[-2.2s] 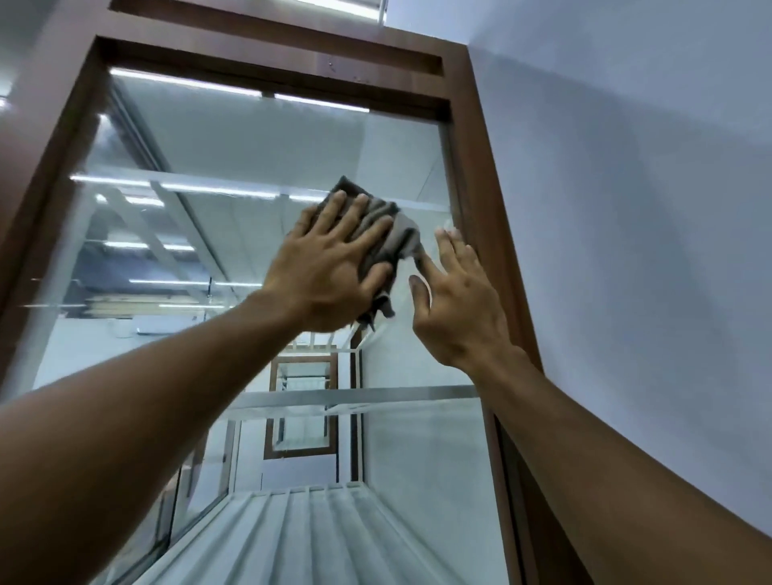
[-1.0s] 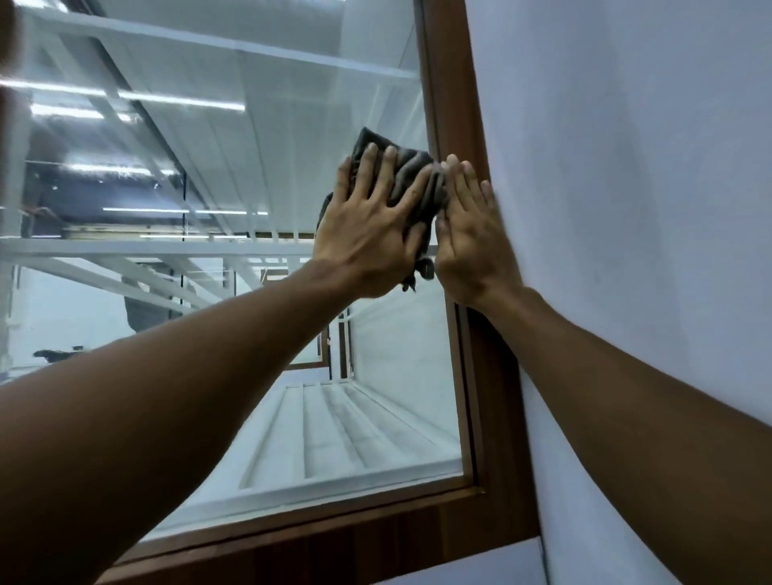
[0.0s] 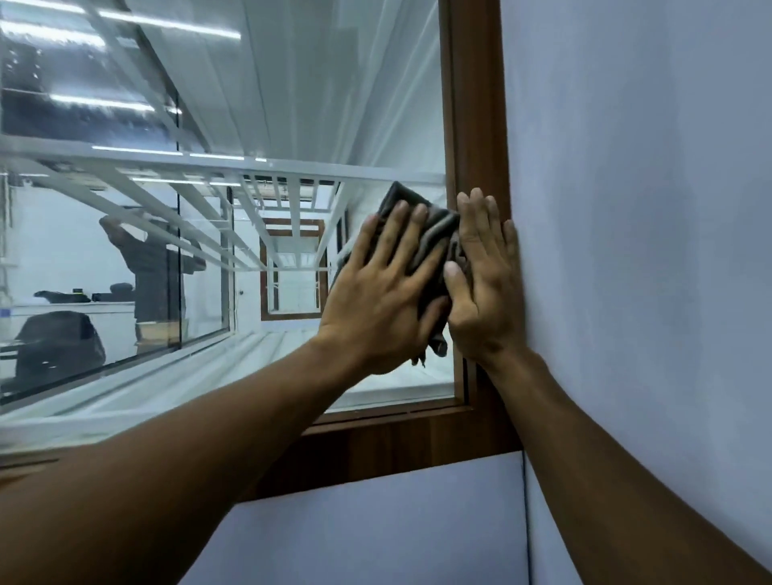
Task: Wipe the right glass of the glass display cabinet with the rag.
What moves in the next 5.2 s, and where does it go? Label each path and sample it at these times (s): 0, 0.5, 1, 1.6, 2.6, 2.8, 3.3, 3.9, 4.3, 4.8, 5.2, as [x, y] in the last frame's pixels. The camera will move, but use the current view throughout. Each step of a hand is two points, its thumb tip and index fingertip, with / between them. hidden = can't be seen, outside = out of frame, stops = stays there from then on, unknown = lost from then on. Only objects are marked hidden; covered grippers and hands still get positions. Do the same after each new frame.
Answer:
gray rag: [410, 256] [387, 277] [266, 164] [244, 188] [98, 87] [125, 216] [172, 311] [65, 366] [184, 361] [235, 351] [267, 348]
left hand: [442, 289]/[440, 224] [412, 308]/[413, 245] [288, 182]/[257, 108] [274, 217]/[264, 143] [127, 97]/[82, 11] [170, 231]/[120, 155] [215, 331]/[187, 258] [109, 386]/[66, 304] [212, 391]/[184, 310] [271, 385]/[264, 307] [297, 386]/[294, 312]
right hand: [451, 265]/[468, 197] [423, 285]/[441, 219] [364, 255]/[376, 185] [296, 211]/[305, 142] [257, 218]/[263, 151] [248, 244]/[256, 175] [232, 264]/[231, 198] [254, 298]/[246, 229] [300, 368]/[296, 297] [338, 343]/[346, 276] [369, 334]/[386, 268]

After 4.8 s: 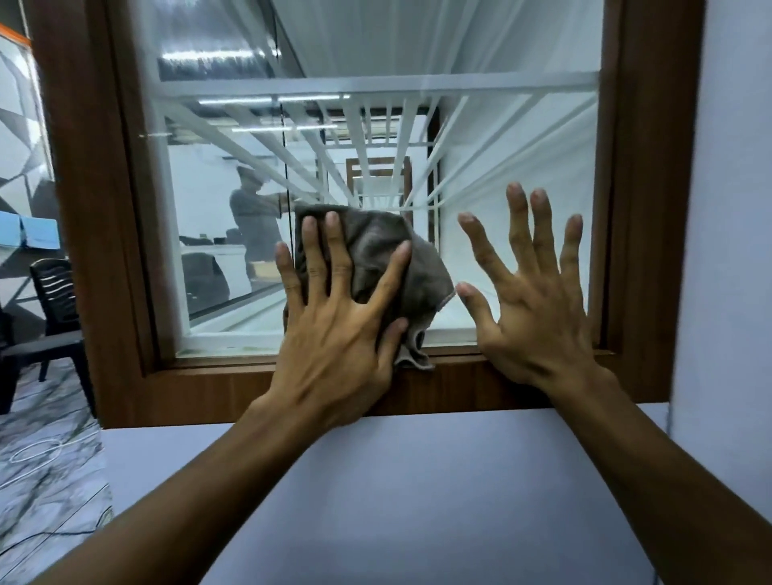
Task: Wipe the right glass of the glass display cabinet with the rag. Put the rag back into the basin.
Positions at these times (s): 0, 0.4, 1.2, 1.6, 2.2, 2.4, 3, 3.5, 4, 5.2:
gray rag: [368, 280] [397, 278] [479, 195] [390, 217] [130, 197] outside outside outside outside [180, 272]
left hand: [400, 313]/[393, 236] [426, 315]/[421, 242] [516, 226]/[498, 139] [385, 214]/[386, 150] [110, 179]/[106, 135] outside outside outside outside [189, 269]/[189, 270]
right hand: [465, 275]/[475, 203] [498, 266]/[521, 193] [573, 203]/[613, 138] [437, 205]/[419, 161] [186, 166]/[172, 144] [34, 129]/[19, 98] outside outside outside [198, 272]/[204, 276]

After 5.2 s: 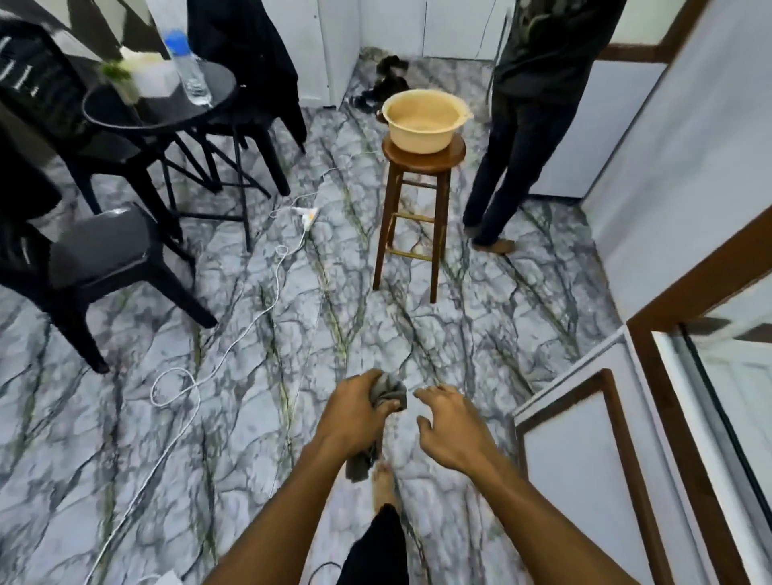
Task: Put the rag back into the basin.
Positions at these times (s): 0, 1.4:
gray rag: [378, 413] [415, 122]
left hand: [394, 399]/[388, 389] [403, 118]/[407, 116]
right hand: [420, 415]/[417, 386] [434, 118]/[428, 112]

